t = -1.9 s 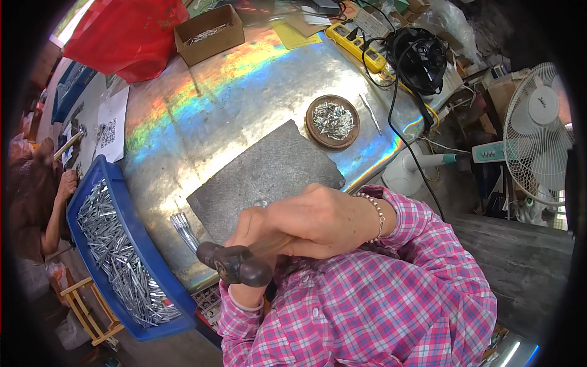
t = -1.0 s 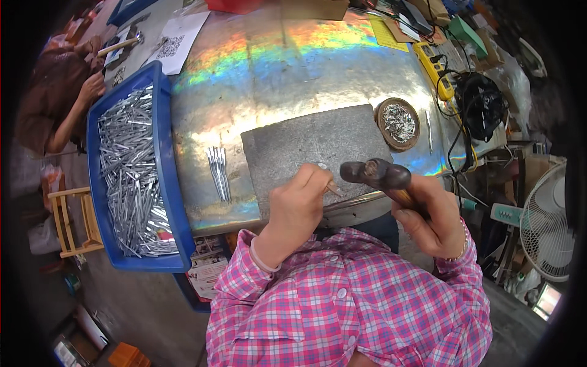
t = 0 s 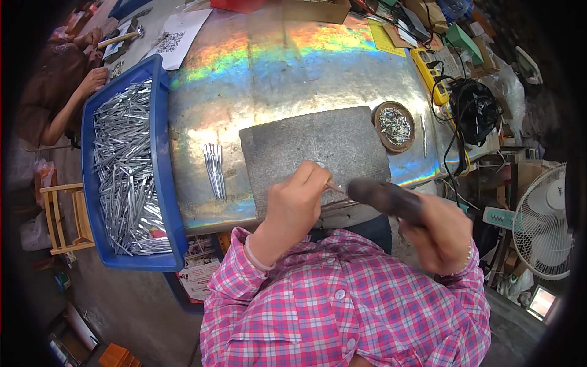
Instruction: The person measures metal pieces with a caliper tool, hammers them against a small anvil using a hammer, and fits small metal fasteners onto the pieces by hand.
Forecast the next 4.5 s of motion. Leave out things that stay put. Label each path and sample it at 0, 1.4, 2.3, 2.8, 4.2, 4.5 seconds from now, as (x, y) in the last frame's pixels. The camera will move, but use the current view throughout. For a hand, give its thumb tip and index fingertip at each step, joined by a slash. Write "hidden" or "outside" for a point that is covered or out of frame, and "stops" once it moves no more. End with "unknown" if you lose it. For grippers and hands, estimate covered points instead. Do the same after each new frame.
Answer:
ball-peen hammer with wooden handle: (400, 206) (353, 150) stops
slim silver metal tweezers: (331, 185) (272, 159) (301, 198) (310, 206) (320, 195) (321, 195)
slim silver metal tweezers: (424, 134) (424, 134) (427, 128) (394, 186) (343, 204) (337, 193)
left hand: (319, 183)/(327, 179) (290, 167)/(303, 171) (309, 199)/(312, 189) (310, 210)/(316, 183) (317, 202)/(321, 190) (318, 206)/(322, 194)
right hand: (405, 227)/(402, 190) (363, 173)/(363, 148) (426, 132)/(431, 133) (397, 183)/(396, 172) (343, 208)/(341, 201) (334, 198)/(335, 189)

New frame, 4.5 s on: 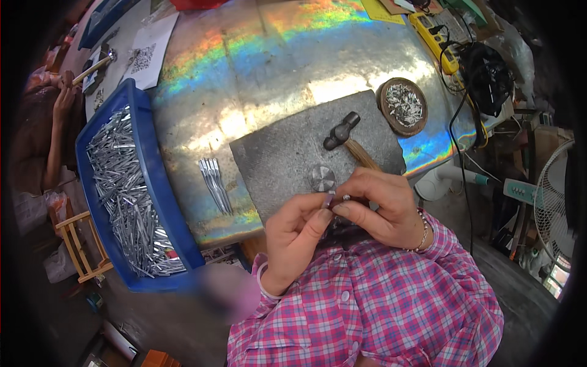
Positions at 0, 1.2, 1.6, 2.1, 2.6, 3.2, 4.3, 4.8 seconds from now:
slim silver metal tweezers: (328, 202) (340, 224) (342, 214) (346, 211) (349, 209) (353, 204) (357, 201) (357, 198)
slim silver metal tweezers: (345, 200) (353, 227) (350, 217) (350, 214) (356, 211) (365, 207) (372, 204) (370, 202)
left hand: (326, 215)/(328, 200) (347, 212)/(343, 213) (351, 201)/(345, 201) (358, 195)/(347, 198) (364, 193)/(352, 196) (369, 189)/(359, 192) (371, 187)/(361, 190) (366, 182)/(359, 184)
right hand: (341, 209)/(341, 198) (345, 193)/(355, 196) (344, 170)/(355, 177) (351, 161)/(361, 173) (356, 161)/(365, 171) (364, 158)/(372, 168) (365, 155)/(371, 165) (357, 152)/(367, 162)

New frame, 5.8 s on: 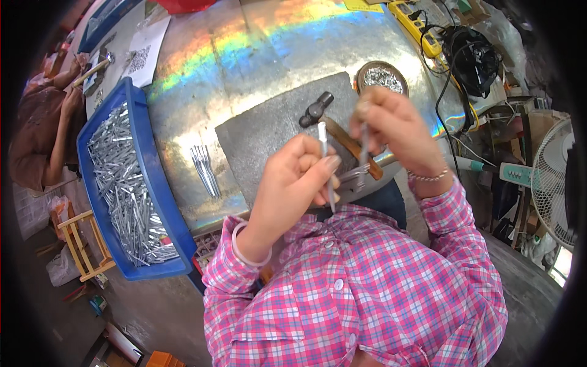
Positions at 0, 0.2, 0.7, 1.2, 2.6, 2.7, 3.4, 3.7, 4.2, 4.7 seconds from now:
slim silver metal tweezers: (327, 168) (257, 191) (188, 175) (199, 177) stops
slim silver metal tweezers: (364, 147) (416, 98) (418, 90) (411, 85) stops
left hand: (331, 160)/(325, 161) (253, 175)/(255, 166) (193, 175)/(189, 172) (193, 170)/(189, 170) (192, 190)/(186, 180) (192, 189)/(186, 179) (189, 187)/(177, 170) (147, 239)/(137, 230) (156, 244)/(151, 239) (149, 232)/(147, 227)
right hand: (360, 103)/(362, 118) (410, 69)/(413, 80) (404, 68)/(409, 67) (366, 137)/(368, 128) (349, 143)/(345, 129) (347, 143)/(343, 130) (340, 147)/(338, 139) stops

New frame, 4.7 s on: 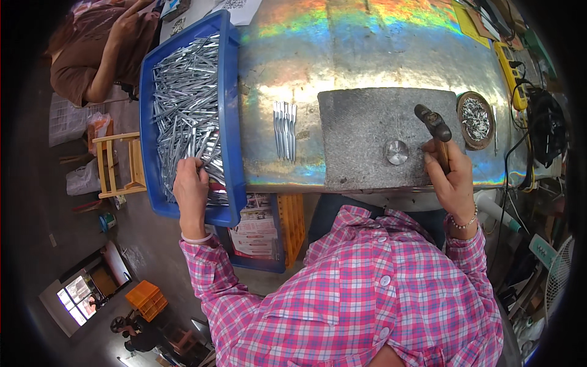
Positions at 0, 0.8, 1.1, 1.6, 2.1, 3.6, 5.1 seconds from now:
ball-peen hammer with wooden handle: (441, 149) (388, 182) (391, 189) (484, 126) (467, 111) (471, 105) (495, 120)
slim silver metal tweezers: (195, 163) (310, 217) (384, 209) (312, 163) (314, 162) (321, 164) (338, 165)
left hand: (198, 170)/(197, 165) (327, 207)/(327, 201) (384, 209)/(390, 197) (326, 172)/(332, 161) (333, 165)/(332, 154) (338, 165)/(337, 155) (349, 166)/(347, 159)
right hand: (429, 157)/(430, 149) (394, 218)/(394, 190) (405, 217)/(405, 203) (485, 136)/(486, 134) (471, 127)/(480, 126) (474, 116)/(482, 120) (489, 124)/(487, 131)

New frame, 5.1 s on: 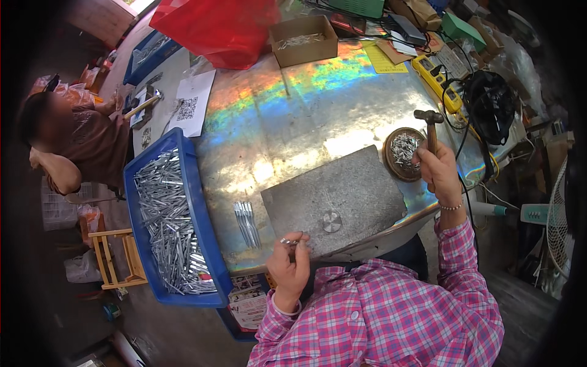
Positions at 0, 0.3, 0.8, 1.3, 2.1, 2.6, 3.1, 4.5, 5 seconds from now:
ball-peen hammer with wooden handle: (432, 138) (407, 173) (380, 195) (381, 194) (386, 193) (390, 192) stops
slim silver metal tweezers: (292, 242) (291, 242) (291, 243) (292, 244) (296, 243) (300, 241) (302, 241) (304, 247) (300, 252)
right hand: (420, 149)/(421, 157) (395, 189)/(399, 191) (370, 216)/(373, 214) (371, 215)/(373, 213) (373, 214)/(377, 212) (377, 211)/(380, 208) (377, 210)/(381, 207) (376, 210)/(380, 206) (376, 207)/(378, 203)

